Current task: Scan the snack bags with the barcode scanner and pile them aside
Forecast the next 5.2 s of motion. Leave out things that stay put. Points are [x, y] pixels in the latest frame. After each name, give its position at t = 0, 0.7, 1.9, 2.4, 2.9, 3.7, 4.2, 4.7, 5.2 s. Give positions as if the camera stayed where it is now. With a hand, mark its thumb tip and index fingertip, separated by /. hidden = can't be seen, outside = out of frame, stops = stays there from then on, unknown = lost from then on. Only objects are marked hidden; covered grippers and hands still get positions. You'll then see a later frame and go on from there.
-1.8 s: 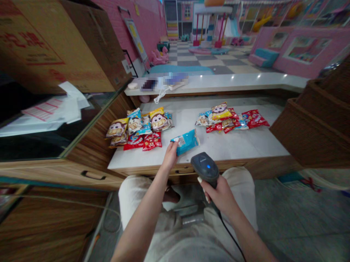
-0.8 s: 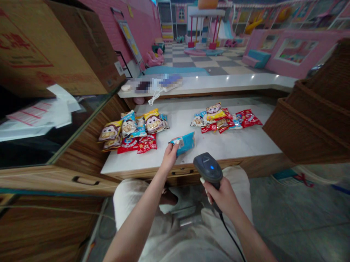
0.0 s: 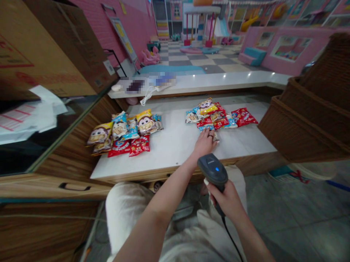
dark gray barcode scanner: [213, 171] [204, 172] [196, 172] [195, 172] [205, 172] [216, 172] [206, 172] [202, 172] [194, 174]
yellow snack bag: [145, 122] [143, 120] [175, 143] [174, 144] [180, 138] [211, 131] stops
blue snack bag: [157, 122] [157, 122] [157, 122] [157, 122] [157, 122] [157, 122] [151, 123] [162, 136] [173, 143]
left hand: [217, 141]/[214, 130] [156, 130]/[147, 116] [167, 138]/[170, 140] [167, 138]/[171, 140] [177, 135]/[180, 135] [201, 134]/[200, 122] [158, 130]/[153, 119] [159, 134]/[162, 131] [165, 142]/[169, 139]
right hand: [202, 183]/[211, 194] [194, 185]/[202, 192] [187, 184]/[194, 191] [186, 185]/[193, 192] [196, 185]/[203, 191] [205, 182]/[212, 193] [196, 184]/[204, 191] [193, 185]/[200, 192] [186, 188]/[193, 193]

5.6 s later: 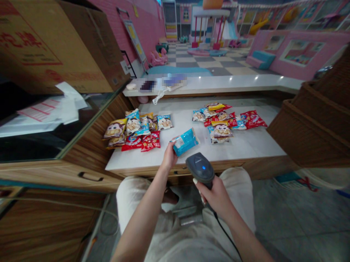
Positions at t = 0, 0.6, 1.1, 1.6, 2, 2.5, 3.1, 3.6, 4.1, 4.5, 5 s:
dark gray barcode scanner: [201, 170] [204, 170] [225, 169] [225, 170] [218, 169] [215, 170] [208, 168] [204, 167] [211, 169] [225, 169] [220, 170]
blue snack bag: [184, 142] [184, 141] [218, 115] [224, 123] stops
blue snack bag: [165, 122] [165, 122] [165, 122] [165, 122] [164, 120] [178, 129] [183, 138] [185, 141] [187, 136] [221, 111] [221, 116]
left hand: [176, 140]/[180, 136] [175, 139]/[178, 136] [219, 127]/[217, 115] [215, 127]/[213, 116] [172, 126]/[166, 118] [185, 134]/[180, 129] [169, 133]/[177, 133] [171, 133]/[181, 134] [177, 131]/[185, 132] [226, 119]/[224, 112] [195, 134]/[196, 124]
right hand: [193, 181]/[200, 189] [196, 182]/[201, 188] [215, 181]/[221, 191] [215, 181]/[220, 190] [208, 182]/[214, 190] [206, 182]/[213, 189] [199, 180]/[205, 187] [196, 179]/[202, 188] [202, 180]/[209, 188] [215, 180]/[220, 190] [211, 181]/[217, 192]

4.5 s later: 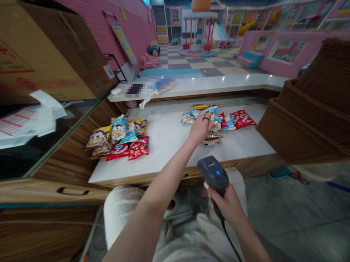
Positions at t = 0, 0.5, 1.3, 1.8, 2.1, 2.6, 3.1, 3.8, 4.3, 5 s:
dark gray barcode scanner: [214, 174] [210, 175] [201, 177] [196, 176] [190, 175] [188, 175] [193, 176] [207, 174] [196, 176] [193, 176]
red snack bag: [138, 148] [138, 148] [154, 146] [170, 147] [168, 148] [166, 150] [166, 150] [194, 133] [183, 139] [183, 139]
blue snack bag: [119, 128] [119, 128] [119, 128] [119, 128] [119, 128] [119, 128] [119, 128] [119, 128] [118, 127] [132, 128]
left hand: [215, 121]/[213, 113] [185, 138]/[186, 128] [149, 148]/[152, 143] [164, 144]/[166, 143] [164, 146]/[166, 145] [166, 148]/[168, 145] [163, 146]/[167, 146] [208, 139]/[199, 128] [134, 137]/[122, 124] [124, 132]/[131, 132]
right hand: [204, 187]/[210, 197] [200, 188]/[207, 199] [191, 191]/[198, 198] [186, 190]/[194, 196] [182, 189]/[189, 195] [180, 189]/[187, 198] [184, 191]/[191, 196] [197, 187]/[205, 196] [186, 189]/[193, 197] [183, 189]/[191, 198]

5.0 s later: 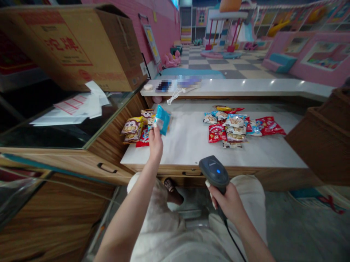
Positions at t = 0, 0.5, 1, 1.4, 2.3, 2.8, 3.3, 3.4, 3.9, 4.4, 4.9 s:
dark gray barcode scanner: [215, 173] [213, 172] [210, 170] [215, 172] [225, 174] [215, 173] [216, 173] [216, 173] [216, 170] [216, 170] [222, 171]
blue snack bag: [161, 120] [190, 139] [192, 141] [192, 139] [213, 125] stops
blue snack bag: [150, 125] [150, 125] [150, 125] [150, 125] [150, 125] [156, 126] [177, 132] [184, 136] [188, 139] [188, 139] [192, 131]
left hand: [155, 122]/[159, 123] [178, 139]/[182, 138] [182, 137]/[185, 137] [182, 138]/[185, 141] [205, 134]/[203, 123] [160, 134]/[157, 120] [174, 135]/[174, 133] [179, 136]/[179, 136] [181, 137]/[182, 135] [181, 137]/[183, 134] [189, 134]/[188, 128]
right hand: [205, 183]/[211, 194] [204, 182]/[210, 191] [201, 181]/[207, 189] [206, 183]/[212, 191] [214, 182]/[221, 194] [206, 183]/[212, 193] [207, 183]/[213, 194] [207, 184]/[213, 193] [206, 180]/[213, 188] [206, 179]/[213, 190] [211, 180]/[219, 190]

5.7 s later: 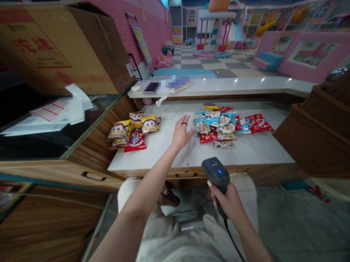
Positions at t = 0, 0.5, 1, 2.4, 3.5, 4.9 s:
dark gray barcode scanner: [217, 175] [211, 175] [210, 175] [213, 174] [210, 175] [203, 170]
yellow snack bag: [149, 124] [151, 125] [173, 135] [189, 130] [218, 116] [218, 116]
yellow snack bag: hidden hidden [152, 125] [152, 125] [154, 125] [178, 139]
left hand: [194, 129]/[190, 117] [161, 133]/[156, 124] [165, 136]/[168, 131] [185, 133]/[186, 125] [162, 131]/[154, 122] [176, 142]/[175, 136]
right hand: [206, 183]/[214, 195] [201, 185]/[209, 196] [199, 185]/[207, 194] [203, 184]/[209, 192] [201, 185]/[207, 194] [194, 181]/[201, 189]

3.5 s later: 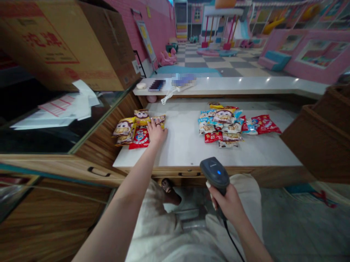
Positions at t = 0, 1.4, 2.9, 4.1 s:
dark gray barcode scanner: [215, 175] [209, 169] [223, 173] [217, 172]
yellow snack bag: [158, 122] [183, 138] [199, 125] [196, 126]
yellow snack bag: [142, 117] [142, 117] [142, 117] [165, 124]
left hand: [166, 129]/[158, 120] [181, 141]/[179, 135] [201, 130]/[197, 121] [167, 132]/[166, 123]
right hand: [206, 184]/[212, 194] [199, 181]/[206, 189] [212, 182]/[218, 191] [206, 181]/[212, 192]

